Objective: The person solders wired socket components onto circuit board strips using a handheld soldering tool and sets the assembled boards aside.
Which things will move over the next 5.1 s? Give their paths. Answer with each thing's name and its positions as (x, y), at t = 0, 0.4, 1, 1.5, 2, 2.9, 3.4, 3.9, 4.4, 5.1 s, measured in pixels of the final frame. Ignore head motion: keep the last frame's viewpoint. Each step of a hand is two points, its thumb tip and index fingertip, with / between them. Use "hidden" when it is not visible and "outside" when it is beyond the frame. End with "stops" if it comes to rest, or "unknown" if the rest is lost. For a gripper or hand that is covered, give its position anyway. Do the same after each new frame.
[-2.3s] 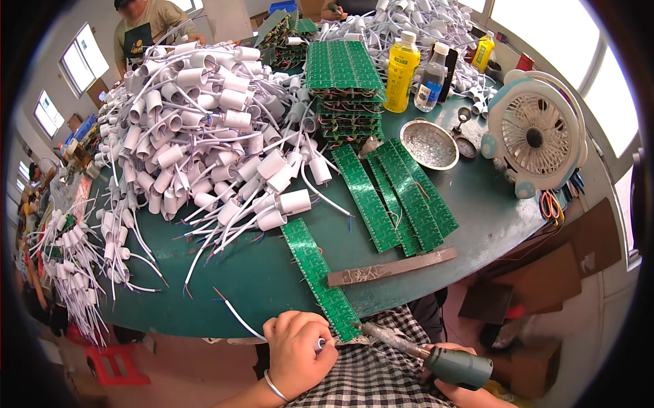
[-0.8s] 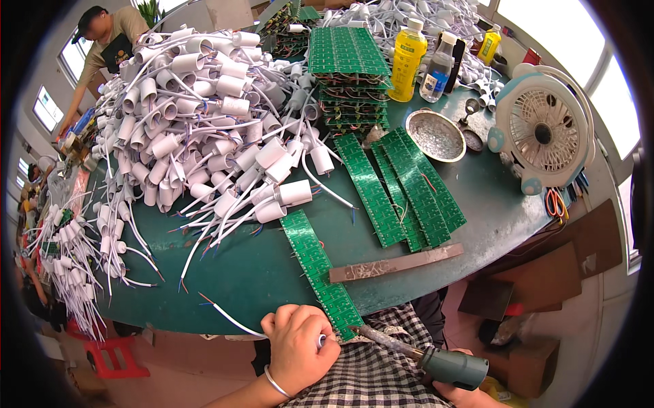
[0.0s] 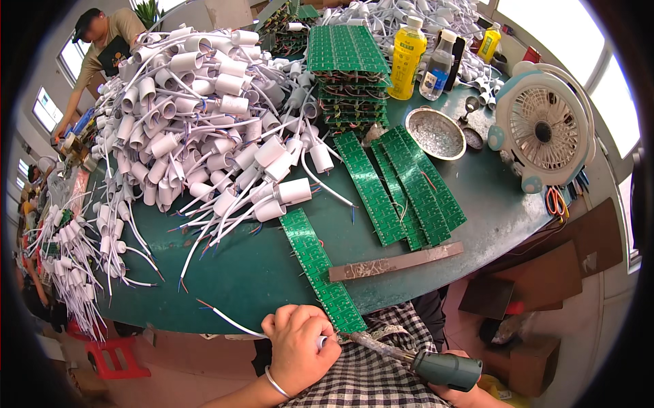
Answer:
dark green soldering gun: (446, 369) (458, 363) (456, 356) (458, 351) (457, 360) (465, 350) (449, 362) (463, 351) (459, 351) (460, 342)
left hand: (331, 340)/(327, 339) (329, 340)/(328, 337) (332, 341)/(326, 332) (324, 341)/(317, 328) (328, 347)/(327, 340) (331, 339)/(326, 339) (328, 341)/(325, 339) stops
right hand: (423, 382)/(431, 355) (428, 377)/(441, 349) (439, 370)/(437, 351) (440, 367)/(433, 350) (429, 372)/(441, 344) (443, 367)/(440, 343) (430, 379)/(437, 356) (442, 369)/(435, 353) (442, 366)/(432, 352) (442, 360)/(432, 342)

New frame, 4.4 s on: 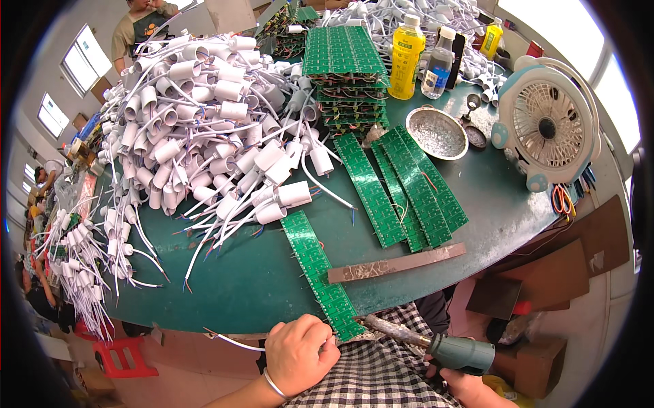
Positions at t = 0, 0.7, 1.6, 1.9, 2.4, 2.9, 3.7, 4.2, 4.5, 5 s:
dark green soldering gun: (461, 354) (462, 345) (475, 273) (479, 248) (453, 235) (411, 262) (408, 265) (396, 265) (391, 262) (391, 262)
white wired lamp socket: (320, 348) (322, 342) (322, 330) hidden hidden hidden hidden hidden hidden hidden
white wired lamp socket: hidden hidden (295, 194) (272, 248) (272, 233) hidden hidden (274, 238) stops
left hand: (328, 341)/(325, 340) (328, 344)/(322, 336) (303, 214)/(297, 183) (282, 255)/(282, 242) (283, 236)/(278, 226) (281, 236)/(278, 235) stops
right hand: (443, 369)/(435, 354) (443, 363)/(435, 344) (461, 295)/(454, 270) (456, 270)/(443, 250) (427, 266)/(416, 243) (391, 287)/(384, 268) (389, 282)/(386, 270) (381, 286)/(380, 261) (377, 285)/(376, 264) (377, 282)/(375, 264)

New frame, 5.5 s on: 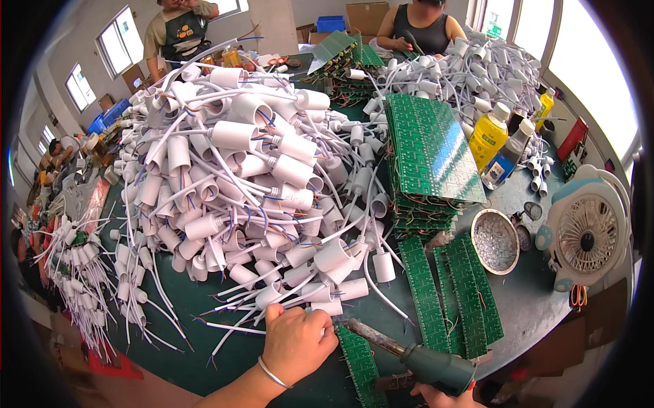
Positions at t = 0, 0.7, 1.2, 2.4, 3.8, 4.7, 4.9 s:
dark green soldering gun: (439, 370) (435, 373) (428, 376) (460, 357) (476, 353) (442, 383) (436, 385)
white wired lamp socket: (321, 331) (320, 333) (319, 332) (319, 331) (307, 325) stops
white wired lamp socket: hidden hidden hidden hidden (328, 365) (319, 351) (321, 350)
left hand: (327, 332)/(325, 331) (328, 333)/(326, 332) (328, 334)/(325, 332) (328, 334)/(324, 332) (334, 361)/(337, 352) (326, 344)/(328, 344) (327, 344)/(329, 345)
right hand: (418, 385)/(419, 372) (420, 386)/(420, 380) (415, 389)/(418, 375) (437, 377)/(435, 362) (453, 373)/(452, 358) (423, 395)/(425, 382) (417, 397)/(420, 384)

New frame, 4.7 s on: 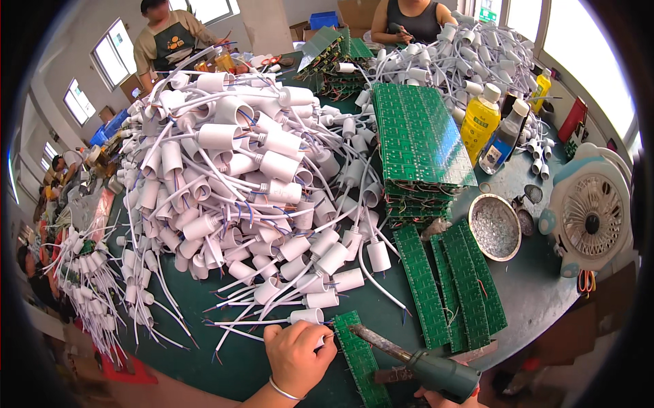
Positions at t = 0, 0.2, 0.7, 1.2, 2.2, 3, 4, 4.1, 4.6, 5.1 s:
dark green soldering gun: (445, 375) (438, 378) (433, 378) (449, 370) (444, 374) (430, 380) (475, 363) (475, 364) (481, 363) (481, 357)
left hand: (326, 337)/(327, 337) (327, 337)/(328, 338) (328, 337)/(328, 337) (328, 338)/(328, 336) (330, 345)/(330, 341) (330, 340)/(327, 341) (288, 276)/(281, 265) (270, 244)/(269, 229) (241, 233)/(251, 221) (116, 286)/(126, 270)
right hand: (425, 388)/(427, 375) (419, 390)/(422, 377) (417, 388)/(418, 377) (429, 386)/(426, 378) (425, 387)/(425, 378) (416, 394)/(421, 374) (448, 382)/(448, 366) (449, 382)/(448, 366) (457, 383)/(460, 358) (459, 380)/(464, 350)

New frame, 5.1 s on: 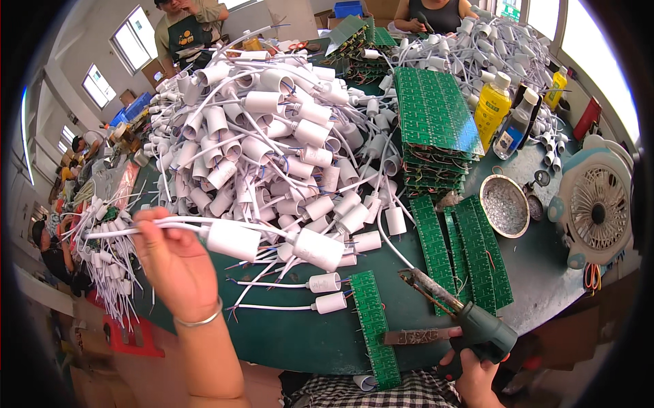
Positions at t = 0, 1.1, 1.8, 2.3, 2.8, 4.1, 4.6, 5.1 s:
dark green soldering gun: (486, 330) (484, 330) (456, 354) (446, 354) (442, 354) (455, 351) (449, 360) (443, 358)
white wired lamp socket: (233, 240) (290, 315) (332, 306) (335, 309) (337, 310) (333, 308) (335, 313) (336, 314)
white wired lamp socket: (318, 249) (303, 264) stops
left hand: (145, 231)/(157, 218) (293, 321)/(293, 305) (343, 315)/(344, 307) (345, 313)/(345, 307) (344, 312)/(345, 306) (345, 313)/(343, 308) (342, 316)/(342, 313) (344, 317)/(341, 316)
right hand: (464, 353)/(470, 323) (464, 353)/(470, 321) (435, 368)/(434, 357) (427, 367)/(430, 351) (425, 367)/(429, 350) (436, 363)/(437, 349) (427, 374)/(439, 350) (424, 375)/(433, 347)

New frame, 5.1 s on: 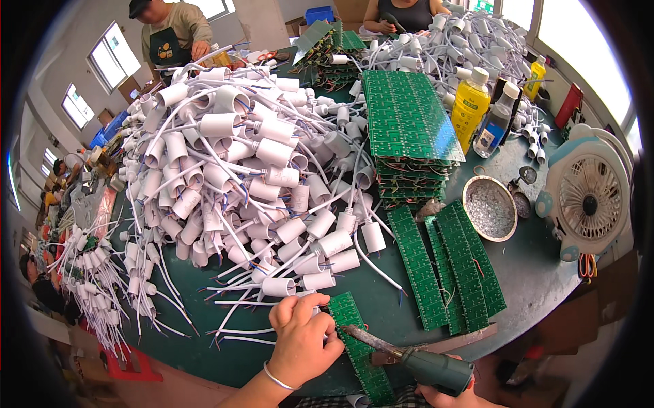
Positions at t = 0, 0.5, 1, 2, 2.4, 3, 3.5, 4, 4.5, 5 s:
dark green soldering gun: (437, 371) (446, 368) (458, 358) (461, 356) (459, 353) (461, 352) (457, 362) (450, 371) (439, 378) (448, 377)
white wired lamp socket: hidden hidden hidden (207, 210) (222, 215) (312, 359) (319, 352) (325, 350) stops
left hand: (330, 339)/(327, 338) (330, 337)/(328, 336) (327, 334)/(324, 329) (202, 231)/(199, 211) (218, 238)/(226, 229) (310, 358)/(324, 338) (333, 356)/(334, 350) (331, 348)/(331, 344) stops
right hand: (420, 389)/(426, 360) (424, 385)/(428, 364) (436, 375)/(432, 367) (435, 375)/(432, 362) (436, 373)/(434, 355) (439, 372)/(437, 356) (436, 379)/(434, 367) (430, 385)/(430, 376) (421, 397)/(429, 368) (426, 390)/(430, 371)

